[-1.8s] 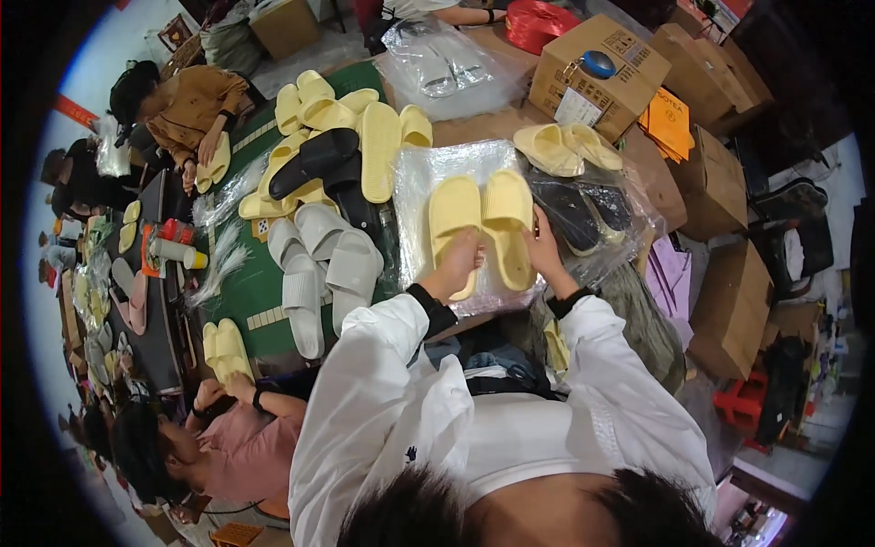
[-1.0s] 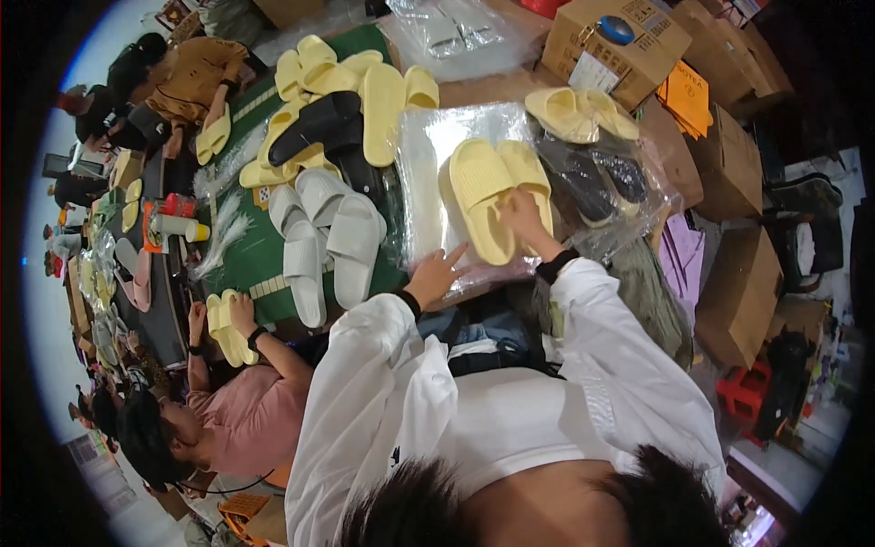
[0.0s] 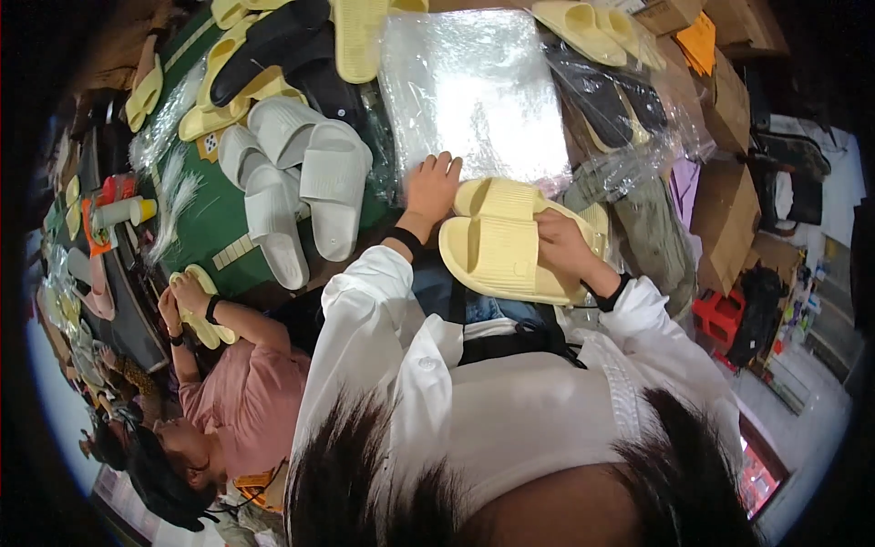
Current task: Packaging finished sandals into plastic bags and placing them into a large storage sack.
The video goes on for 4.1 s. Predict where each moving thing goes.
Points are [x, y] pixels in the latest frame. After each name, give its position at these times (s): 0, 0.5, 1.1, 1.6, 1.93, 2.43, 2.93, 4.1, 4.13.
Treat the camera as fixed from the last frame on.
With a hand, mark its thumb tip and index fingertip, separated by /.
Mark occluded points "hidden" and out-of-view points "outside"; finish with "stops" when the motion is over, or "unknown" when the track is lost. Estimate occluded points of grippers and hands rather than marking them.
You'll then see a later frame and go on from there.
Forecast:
pair of yellow sandals: [520, 241] [539, 193] [504, 153] [534, 165] [610, 278] [617, 254] [601, 250] [611, 241] [611, 241]
clear plastic bag: [472, 107] [479, 98] [504, 126] [563, 169] [635, 300] [630, 264] [606, 253] [610, 242] [610, 242]
bagged black and yellow sandals: [606, 101] [606, 101] [606, 101] [606, 101] [606, 101] [606, 101] [606, 101] [646, 107] [657, 112]
large green woven sack: [643, 226] [643, 226] [643, 226] [643, 226] [643, 226] [607, 231] [599, 250] [591, 259] [593, 262]
left hand: [453, 175]/[459, 161] [467, 163]/[469, 153] [501, 191]/[512, 177] [557, 176]/[561, 168] [586, 278]/[619, 254] [525, 269]/[519, 266] [515, 290]/[517, 288] [514, 246]/[528, 232] [514, 246]/[527, 231]
right hand: [534, 238]/[531, 237] [553, 206]/[553, 200] [513, 188]/[519, 174] [532, 216]/[543, 177] [648, 326]/[646, 320] [634, 290]/[634, 286] [646, 227]/[654, 219] [683, 104]/[682, 100] [691, 111]/[691, 108]

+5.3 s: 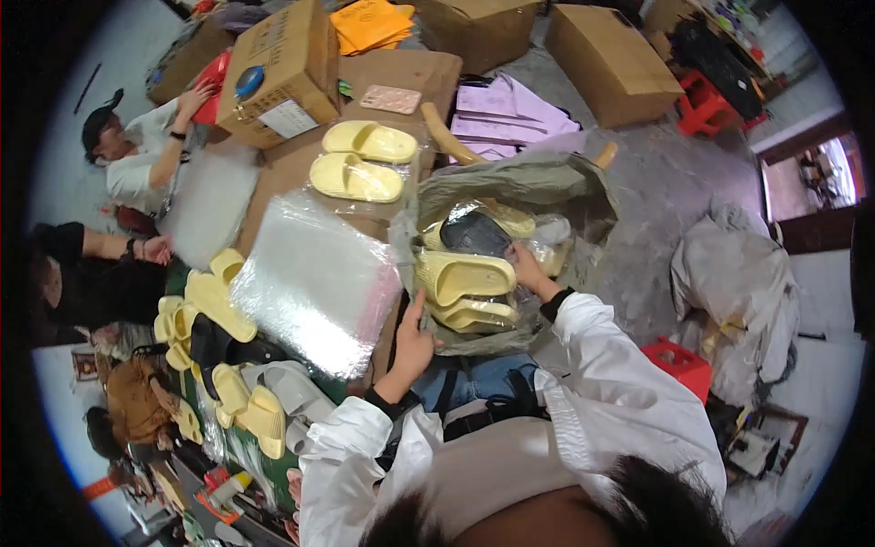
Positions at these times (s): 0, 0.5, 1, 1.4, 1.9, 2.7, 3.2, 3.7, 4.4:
bagged black and yellow sandals: [472, 256] [458, 269] [464, 296] [464, 296] [464, 296] [464, 296] [464, 296] hidden hidden
bagged yellow sandals: [362, 160] [362, 160] [344, 164] [465, 190] [495, 247] [525, 246] [525, 246] [525, 246] hidden
large green woven sack: [503, 253] [495, 256] [488, 253] [476, 292] [484, 259] [497, 267] [522, 249] [479, 276] [449, 275]
left hand: [428, 333]/[425, 285] [423, 334]/[409, 289] [420, 340]/[410, 295] [415, 323]/[403, 281] [400, 329]/[379, 292] [408, 323]/[396, 287] [383, 281]/[379, 247] [401, 288]/[379, 256] [271, 395]/[252, 405]
right hand: [501, 263]/[506, 254] [488, 273]/[476, 254] [386, 157]/[381, 156] [578, 202]/[571, 217] [555, 241]/[563, 249] [596, 241]/[611, 240] [671, 209]/[665, 210] [595, 178]/[612, 165] [344, 272]/[341, 265]

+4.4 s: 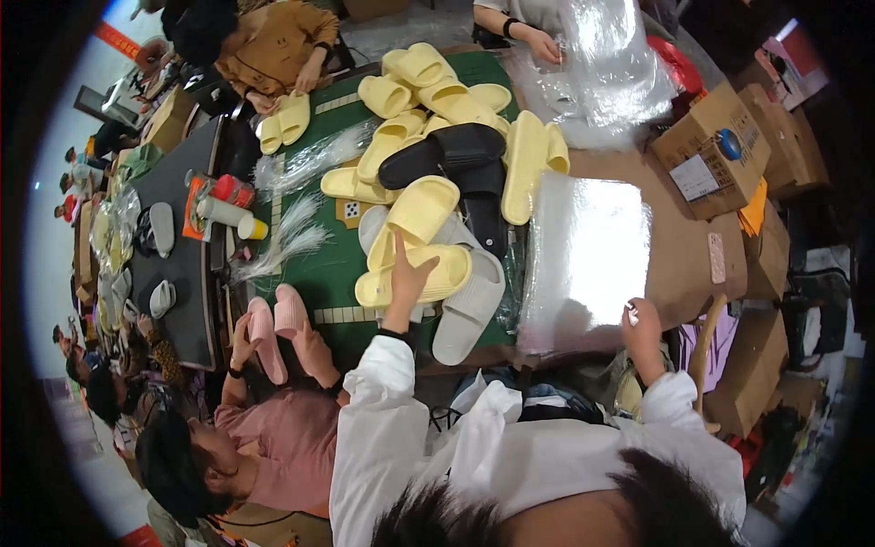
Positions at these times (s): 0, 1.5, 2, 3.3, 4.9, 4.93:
pair of yellow sandals: [413, 246] [596, 275] [593, 271] [597, 275] [622, 328] [621, 327]
clear plastic bag: [585, 263] [585, 263] [580, 257] [577, 243] [587, 260] [589, 260]
left hand: [438, 260]/[399, 231] [558, 339]/[562, 325] [548, 330]/[551, 315] [549, 316]/[547, 301] [573, 324]/[596, 297] [575, 327]/[600, 301]
right hand: [628, 312]/[632, 307] [626, 278]/[636, 263] [587, 290]/[588, 276] [608, 280]/[607, 273] [619, 331]/[618, 323] [617, 331]/[617, 323]

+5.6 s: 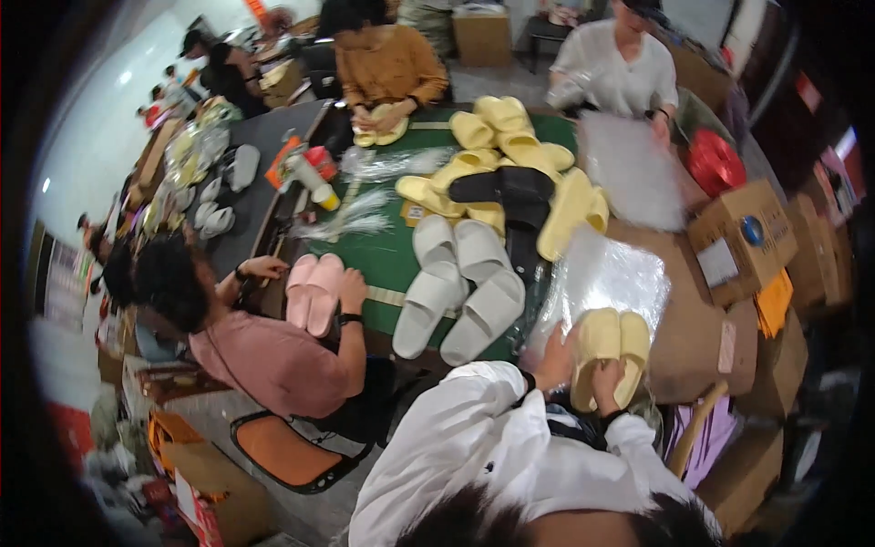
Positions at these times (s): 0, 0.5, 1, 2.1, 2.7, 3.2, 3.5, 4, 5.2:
pair of yellow sandals: [610, 356] [616, 341] [626, 327] [606, 327] [607, 315] [603, 312] [604, 316] [607, 305] [606, 298]
left hand: [580, 357]/[578, 323] [597, 357]/[606, 324] [602, 357]/[612, 326] [573, 341]/[578, 341] [576, 346]/[578, 349] [568, 341]/[566, 344] [569, 341]/[566, 342] [577, 345]/[569, 344] [577, 351]/[565, 350]
right hand: [600, 363]/[605, 362] [618, 349]/[620, 350] [626, 328]/[629, 328] [568, 368]/[594, 330] [582, 349]/[602, 325] [591, 375]/[626, 342] [597, 383]/[621, 347] [612, 363]/[624, 348] [582, 354]/[585, 341]

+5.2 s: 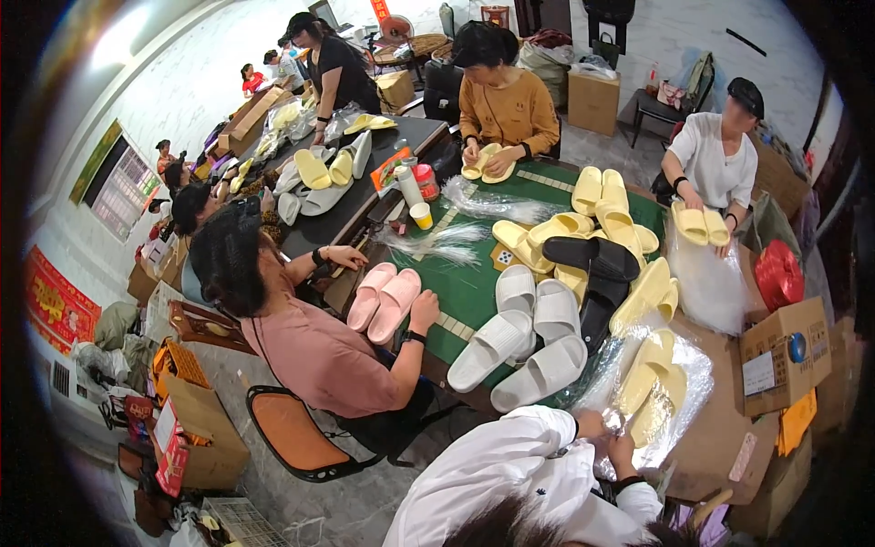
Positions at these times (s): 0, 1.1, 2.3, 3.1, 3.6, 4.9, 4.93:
pair of yellow sandals: [649, 387] [648, 385] [650, 387] [697, 398] [707, 462] stops
clear plastic bag: [647, 390] [633, 398] [639, 398] [696, 402] [707, 462] stops
left hand: [608, 430]/[597, 427] [583, 443]/[583, 438] [583, 448]/[575, 440] [580, 436]/[594, 425] [579, 435]/[592, 427] [588, 424]/[597, 415] [587, 425]/[597, 414]
right hand: [613, 434]/[619, 422] [603, 453]/[610, 451] [612, 428]/[639, 408] [717, 445]/[721, 442] [668, 493]/[677, 483] [588, 438]/[603, 416] [581, 440]/[598, 416]

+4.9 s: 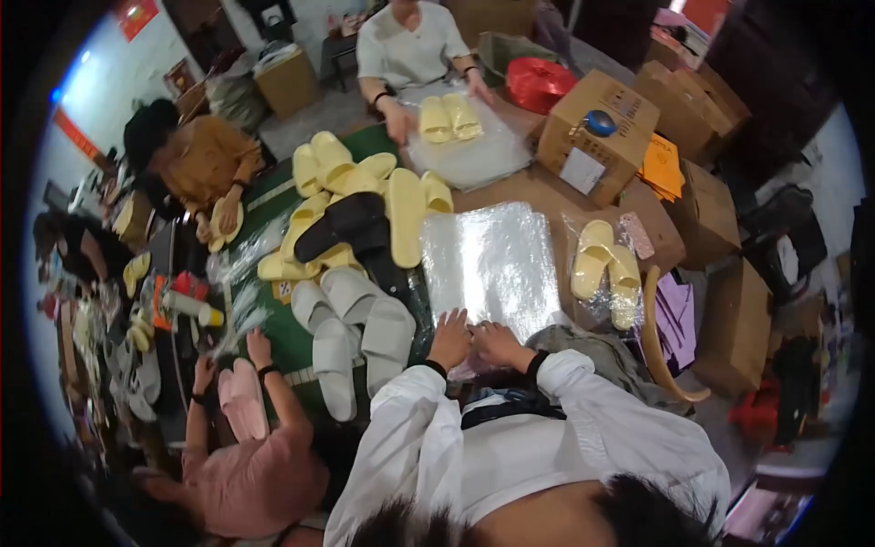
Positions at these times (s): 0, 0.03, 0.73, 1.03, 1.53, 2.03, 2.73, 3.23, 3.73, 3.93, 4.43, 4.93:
pair of grey sandals: [361, 357] [361, 357] [372, 349] [364, 358] [369, 350] [360, 343] [370, 314] [369, 311] [377, 311] [378, 310] [390, 310] [386, 315]
left hand: [470, 341]/[471, 327] [470, 342]/[469, 327] [357, 350]/[341, 361] [347, 356]/[336, 372] [362, 356]/[377, 354] [349, 346]/[358, 342] [344, 342]/[354, 326] [343, 337]/[356, 321] [353, 333]/[369, 318] [356, 337]/[372, 322] [369, 332]/[387, 318] [364, 338]/[383, 319]
right hand: [482, 351]/[473, 325] [478, 357]/[470, 329] [489, 356]/[477, 326] [487, 358]/[470, 330] [487, 360]/[473, 331] [489, 357]/[474, 330] [503, 423]/[513, 420] [487, 393]/[494, 392] [500, 419]/[497, 417] [507, 420]/[502, 422] [511, 430]/[503, 431] [507, 437]/[499, 430]

